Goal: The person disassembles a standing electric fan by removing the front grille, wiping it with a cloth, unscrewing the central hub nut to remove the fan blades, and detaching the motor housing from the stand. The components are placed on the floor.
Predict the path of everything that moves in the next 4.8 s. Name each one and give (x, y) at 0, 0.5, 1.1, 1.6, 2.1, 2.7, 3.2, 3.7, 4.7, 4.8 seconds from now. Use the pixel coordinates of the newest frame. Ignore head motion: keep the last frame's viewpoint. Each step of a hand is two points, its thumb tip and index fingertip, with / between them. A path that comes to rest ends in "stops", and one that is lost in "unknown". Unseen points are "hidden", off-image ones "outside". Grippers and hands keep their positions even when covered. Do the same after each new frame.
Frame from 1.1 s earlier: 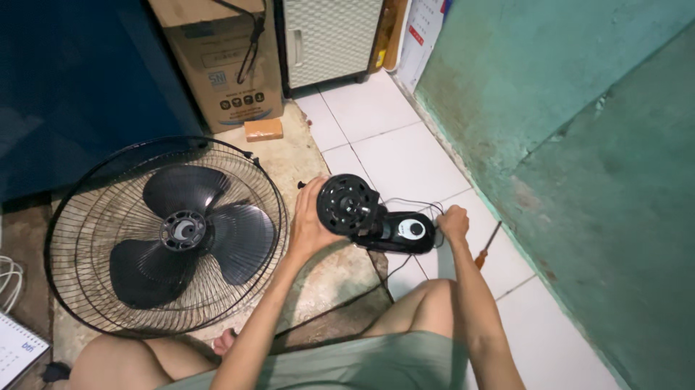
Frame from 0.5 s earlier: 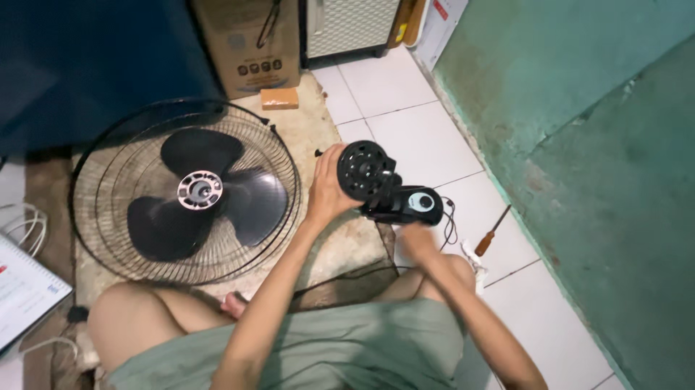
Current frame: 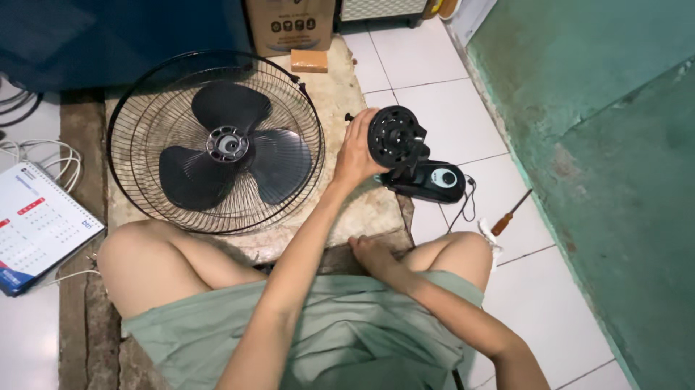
black fan motor housing with control base: (412, 158) (413, 159) (410, 159) (408, 156) (401, 153) (399, 149) (403, 152) (406, 157) (396, 138) (403, 138)
wire fan grille with thick black rim: (216, 143) (216, 143) (216, 143) (216, 143) (216, 143) (222, 150) (212, 133) (220, 61) (391, 115) (389, 112)
black power cord: (454, 220) (453, 214) (472, 189) (476, 209) (521, 202) stops
left hand: (392, 162)/(374, 110) (393, 165)/(376, 111) (390, 165)/(377, 109) (392, 160)/(374, 106) (391, 165)/(369, 110) (392, 162)/(369, 109) (391, 162)/(372, 109) (392, 162)/(372, 115) (368, 104)/(364, 92) (397, 133)/(366, 92)
right hand: (359, 248)/(356, 244) (333, 269)/(330, 266) (485, 198)/(479, 189) (485, 196)/(481, 189) (283, 130)/(280, 122) (309, 110)/(320, 110) (312, 89)/(317, 89) (406, 98)/(401, 104) (492, 188)/(483, 190) (490, 188)/(481, 189)

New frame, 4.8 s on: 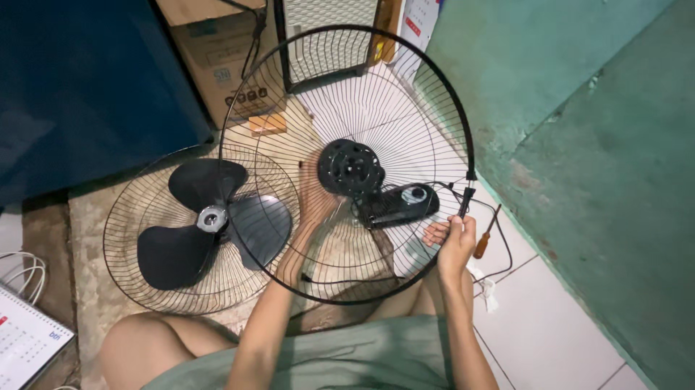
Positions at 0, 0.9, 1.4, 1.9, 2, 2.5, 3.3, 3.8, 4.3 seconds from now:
black fan motor housing with control base: (365, 186) (374, 200) (373, 200) (372, 197) (371, 199) (373, 201) (368, 202) stops
wire fan grille with thick black rim: (349, 166) (361, 177) (359, 183) (348, 181) (349, 184) (359, 188) (352, 189) stops
left hand: (358, 184)/(324, 152) (363, 210)/(335, 161) (362, 210)/(335, 162) (361, 208)/(333, 162) (362, 206)/(330, 161) (362, 209)/(339, 166) (360, 210)/(333, 168) stops
right hand: (458, 218)/(450, 220) (459, 229)/(452, 231) (456, 223)/(450, 225) (436, 238)/(433, 239) (436, 238)/(433, 239) (437, 235)/(431, 234) (438, 226)/(428, 224) (444, 226)/(434, 225) (432, 222)/(425, 221)

